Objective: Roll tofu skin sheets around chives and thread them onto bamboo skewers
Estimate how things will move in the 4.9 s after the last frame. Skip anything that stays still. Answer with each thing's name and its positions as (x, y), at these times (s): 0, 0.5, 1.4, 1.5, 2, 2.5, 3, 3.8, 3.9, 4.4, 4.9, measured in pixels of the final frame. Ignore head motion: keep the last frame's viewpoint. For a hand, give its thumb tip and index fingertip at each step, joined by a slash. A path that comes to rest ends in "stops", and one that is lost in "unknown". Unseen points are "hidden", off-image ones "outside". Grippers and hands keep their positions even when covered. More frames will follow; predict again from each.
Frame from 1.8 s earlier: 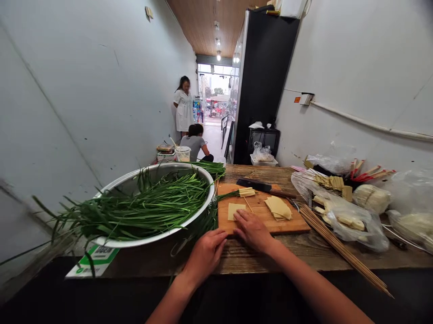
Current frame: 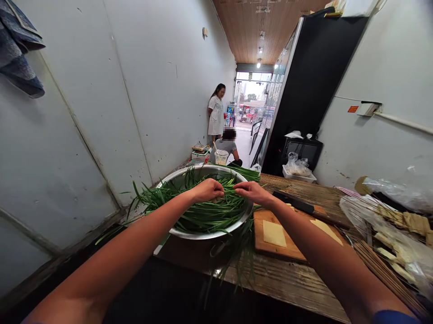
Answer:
small bunch of green chives: (229, 187) (223, 187) (230, 193) (231, 193) (235, 178) (239, 187) (242, 189) (248, 192) (249, 193) (246, 193) (263, 191)
left hand: (225, 195)/(224, 200) (216, 188)/(217, 192) (227, 198)/(225, 204) (225, 198)/(224, 203) (232, 179)/(230, 183) (239, 193)/(231, 195) (250, 196)/(241, 200) (251, 199)/(246, 202) (252, 199)/(246, 203) (245, 196)/(239, 201) (265, 192)/(260, 198)
right hand: (235, 193)/(231, 193) (235, 211)/(236, 207) (238, 196)/(236, 196) (239, 195)/(236, 193) (248, 186)/(248, 175) (247, 186)/(251, 172) (248, 184)/(245, 180) (254, 189)/(252, 191) (254, 189)/(252, 191) (251, 193)/(251, 190) (268, 196)/(275, 204)

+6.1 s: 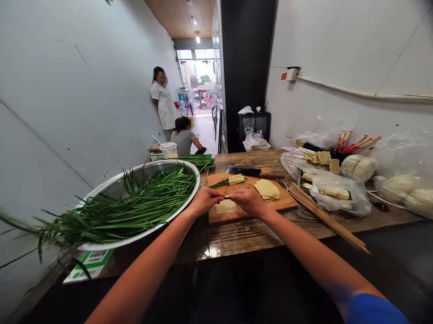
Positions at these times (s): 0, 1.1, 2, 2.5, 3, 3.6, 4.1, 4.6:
small bunch of green chives: (225, 197) (225, 208) (227, 207) (226, 209) (205, 228) (206, 228) hidden hidden
left hand: (224, 199)/(225, 198) (221, 208)/(222, 215) (223, 209)/(223, 215) (222, 208)/(223, 213) (220, 205)/(221, 209) (221, 203)/(224, 207) (223, 208)/(226, 207) (226, 207)/(227, 213)
right hand: (232, 199)/(229, 200) (233, 210)/(233, 211) (240, 204)/(235, 198) (232, 209)/(233, 211) (233, 206)/(235, 209) (235, 203)/(235, 207) (235, 204)/(235, 207) (229, 207)/(231, 207)

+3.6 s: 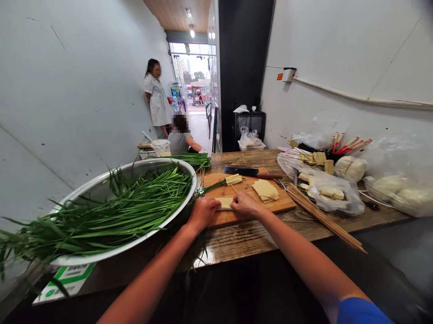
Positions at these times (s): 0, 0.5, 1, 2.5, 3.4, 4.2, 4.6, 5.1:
left hand: (219, 205)/(222, 210) (221, 211)/(225, 209) (225, 209)/(225, 215) (221, 208)/(220, 211) (220, 205)/(221, 210) (221, 205)/(219, 207) (219, 200)/(218, 204) (221, 198)/(222, 200)
right hand: (234, 205)/(234, 209) (234, 206)/(234, 209) (228, 209)/(229, 209) (224, 208)/(227, 211) (228, 204)/(231, 209) (228, 205)/(230, 207) (230, 200)/(231, 202) (228, 198)/(228, 200)

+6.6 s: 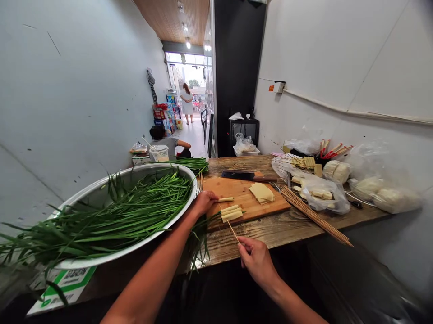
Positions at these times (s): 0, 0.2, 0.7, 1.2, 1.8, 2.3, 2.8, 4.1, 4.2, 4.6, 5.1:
bamboo skewer with tofu chive rolls: (231, 213) (229, 213) (228, 210) (228, 210) (226, 210) (225, 207) (224, 204) (231, 201) stops
left hand: (217, 200)/(220, 201) (217, 200)/(220, 200) (217, 200)/(220, 199) (217, 199)/(221, 199) (217, 199)/(220, 199) (216, 198)/(220, 199) (213, 193)/(217, 190) (231, 204)/(232, 192) (232, 202)/(233, 195) stops
right hand: (239, 244)/(232, 244) (236, 241)/(229, 240) (233, 239)/(225, 238) (231, 238)/(224, 237) (229, 237)/(222, 240) (227, 232)/(221, 233) (224, 230)/(219, 231) (309, 211)/(305, 214) (313, 211)/(307, 213) (311, 207)/(307, 210) (305, 197)/(303, 199)

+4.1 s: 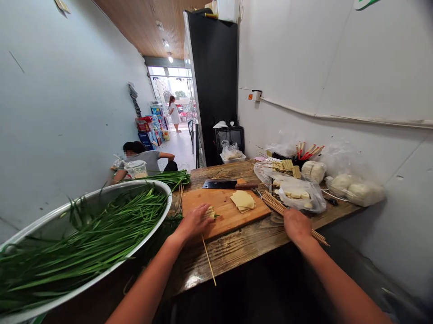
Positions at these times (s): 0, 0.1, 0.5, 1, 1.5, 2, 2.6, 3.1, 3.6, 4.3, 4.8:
single bamboo skewer: hidden hidden hidden (281, 205) (273, 189) (226, 260) (225, 267) (226, 268) (227, 264) (226, 262) (224, 260)
right hand: (286, 216)/(284, 220) (290, 216)/(286, 219) (288, 211)/(286, 215) (282, 202)/(281, 205) (268, 183)/(266, 185) (224, 255)/(217, 248) (223, 260)/(216, 253) (224, 258)/(216, 253) (223, 257)/(216, 252) (223, 254)/(215, 248) (221, 251)/(214, 246)

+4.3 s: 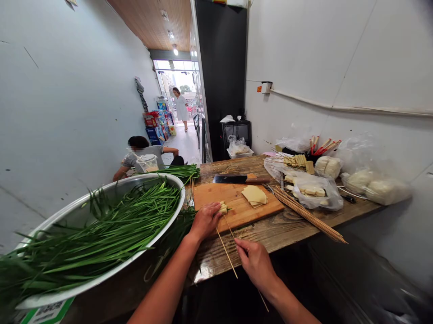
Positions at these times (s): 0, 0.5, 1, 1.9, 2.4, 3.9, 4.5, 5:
single bamboo skewer: (243, 255) (240, 253) (238, 249) (233, 243) (231, 235) (232, 228) stops
cleaver with wooden handle: (238, 179) (238, 179) (238, 179) (238, 179) (238, 179) (233, 178) (241, 201) (236, 205)
left hand: (221, 213)/(225, 206) (221, 213)/(225, 206) (221, 212)/(224, 206) (221, 212)/(223, 206) (217, 208)/(218, 198) (223, 210)/(228, 204) stops
right hand: (239, 246)/(231, 241) (237, 244)/(229, 238) (235, 239)/(227, 237) (231, 230)/(226, 235) (226, 224)/(226, 221) (246, 182)/(239, 175) (250, 206)/(244, 194) (245, 212)/(239, 201)

